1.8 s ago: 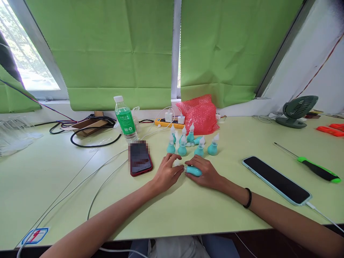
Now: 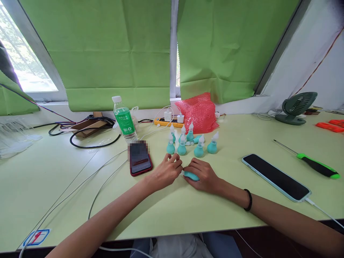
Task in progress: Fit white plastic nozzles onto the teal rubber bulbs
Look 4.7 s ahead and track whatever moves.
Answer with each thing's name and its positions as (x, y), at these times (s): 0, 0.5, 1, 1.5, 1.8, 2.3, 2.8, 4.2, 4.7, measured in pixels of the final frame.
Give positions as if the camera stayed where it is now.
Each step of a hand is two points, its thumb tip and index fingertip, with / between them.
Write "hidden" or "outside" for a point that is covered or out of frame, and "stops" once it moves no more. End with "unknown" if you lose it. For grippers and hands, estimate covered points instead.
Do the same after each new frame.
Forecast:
teal rubber bulb: (191, 176) (192, 172) (192, 174) (192, 173) (193, 172) (191, 174) (191, 178) (196, 168) (194, 171)
left hand: (181, 169)/(178, 172) (183, 171)/(185, 167) (182, 172)/(182, 174) (179, 167)/(180, 169) (180, 168)/(182, 168) (182, 171)/(182, 174) (181, 170)/(179, 173) (175, 154)/(176, 156) (177, 161)/(179, 162)
right hand: (187, 174)/(184, 172) (187, 172)/(187, 169) (186, 175)/(186, 173) (186, 174)/(187, 172) (187, 173)/(187, 170) (186, 175)/(186, 172) (186, 175)/(185, 176) (189, 169)/(190, 165) (186, 174)/(185, 167)

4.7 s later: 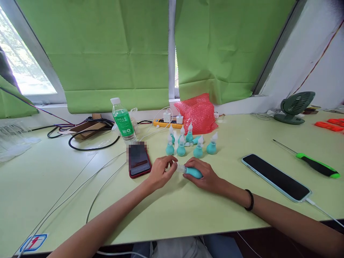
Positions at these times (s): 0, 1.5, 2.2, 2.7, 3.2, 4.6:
teal rubber bulb: (194, 173) (198, 156) (183, 153) stops
teal rubber bulb: (198, 152) hidden (190, 147) (192, 146) (195, 148) (193, 174)
white plastic nozzle: (200, 141) hidden hidden (187, 137) (191, 139) (186, 172)
left hand: (177, 163)/(179, 163) (184, 174)/(184, 166) (199, 172)/(198, 172) (197, 172)/(194, 172) (196, 169)/(196, 168) (187, 173)/(183, 181)
right hand: (186, 176)/(185, 169) (194, 157)/(193, 156) (196, 152)/(189, 153) (195, 151)/(191, 149) (195, 153)/(193, 153) (196, 175)/(193, 176)

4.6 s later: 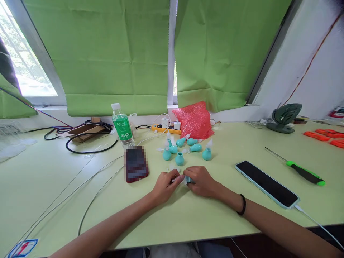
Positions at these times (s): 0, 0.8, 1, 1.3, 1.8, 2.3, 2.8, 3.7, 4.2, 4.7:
teal rubber bulb: (189, 179) (193, 175) (189, 174) (189, 174) (190, 173) (193, 169) (193, 169) (192, 174) (191, 179) (193, 182)
white plastic nozzle: (182, 177) (186, 173) (178, 171) (175, 169) (179, 170) (183, 164) (183, 165) (180, 171) (181, 177) (183, 177)
left hand: (183, 178)/(179, 186) (169, 169)/(170, 163) (170, 171)/(174, 163) (177, 173)/(175, 167) (176, 174)/(179, 172) (182, 166)/(182, 168) (180, 167)/(180, 168) (179, 163)/(180, 166) (184, 167)/(175, 178) (187, 169)/(181, 176)
right hand: (192, 181)/(189, 181) (189, 178)/(187, 172) (185, 177)/(182, 169) (183, 177)/(181, 169) (183, 175)/(182, 171) (187, 169)/(188, 167) (187, 171)/(187, 166) (185, 178)/(184, 172) (182, 185)/(182, 180) (186, 187)/(187, 182)

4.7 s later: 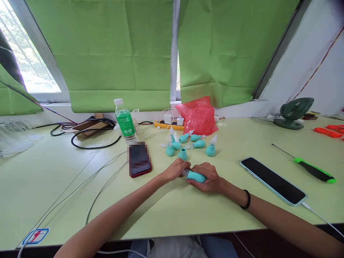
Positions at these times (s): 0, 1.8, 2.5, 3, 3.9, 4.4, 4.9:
teal rubber bulb: (197, 177) (195, 160) (201, 160) stops
teal rubber bulb: (211, 150) (211, 150) (210, 150) (210, 150) (193, 177) (196, 176) (197, 169)
white plastic nozzle: (214, 140) (214, 140) (214, 140) (214, 139) (182, 169) (182, 171) (184, 164)
left hand: (190, 164)/(184, 172) (87, 206)/(96, 207) (181, 157)/(183, 150) (182, 158)/(185, 153) (188, 168)/(177, 178) (181, 165)/(171, 175) (178, 164)/(179, 158)
right hand: (189, 182)/(190, 178) (192, 156)/(190, 154) (201, 151)/(197, 148) (209, 144)/(212, 141) (185, 179)/(185, 176) (188, 178)/(185, 170) (187, 169)/(186, 165)

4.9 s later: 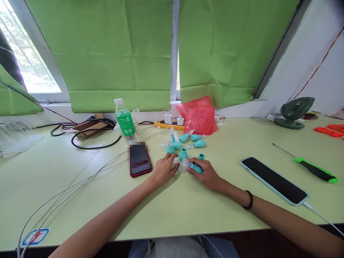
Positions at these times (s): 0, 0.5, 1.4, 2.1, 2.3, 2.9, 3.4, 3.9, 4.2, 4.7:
teal rubber bulb: (197, 168) (193, 179) (196, 176) (190, 173) (191, 172) (191, 171) (199, 181) (194, 181) (195, 183) (197, 185)
white plastic nozzle: (184, 164) (185, 164) (188, 162) (186, 160) (186, 160) (187, 159) (196, 170) (191, 165) stops
left hand: (179, 164)/(180, 158) (187, 167)/(185, 169) (188, 166)/(187, 169) (185, 162)/(184, 160) (184, 162)/(184, 160) (185, 162)/(184, 159) (195, 174)/(193, 170) (189, 167)/(192, 166) (187, 170)/(192, 169) (186, 171)/(190, 172)
right hand: (188, 169)/(186, 165) (188, 168)/(188, 174) (191, 166)/(191, 171) outside unknown

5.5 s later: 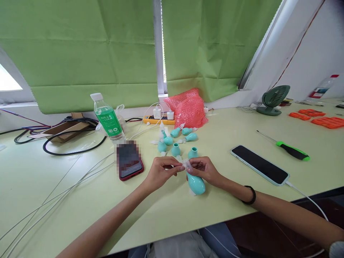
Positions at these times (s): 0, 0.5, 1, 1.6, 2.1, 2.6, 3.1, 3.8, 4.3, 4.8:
teal rubber bulb: (196, 183) (196, 184) (200, 185) (198, 181) (197, 181) (210, 168) (184, 172) (182, 171) (164, 149) (168, 155)
white plastic nozzle: (186, 165) (185, 165) (186, 165) (185, 162) (184, 161) (179, 160) hidden hidden (178, 165) (178, 165)
translucent plastic collar: hidden hidden hidden hidden hidden (198, 151) (191, 161) (197, 155) (191, 162) (191, 163)
left hand: (186, 167)/(187, 170) (181, 168)/(186, 168) (186, 169)/(187, 171) (183, 169)/(187, 167) (182, 166)/(183, 166) (178, 159)/(177, 161) (184, 172)/(185, 159) (189, 175)/(190, 172) (169, 152)/(168, 142) (171, 157)/(171, 148)
right hand: (187, 172)/(183, 171) (187, 170)/(185, 172) (188, 171)/(186, 173) (188, 165)/(187, 170) (187, 167)/(186, 168) (199, 153)/(195, 157) (188, 169)/(189, 164) (201, 147)/(203, 158) (190, 167)/(190, 166) (198, 137)/(195, 131)

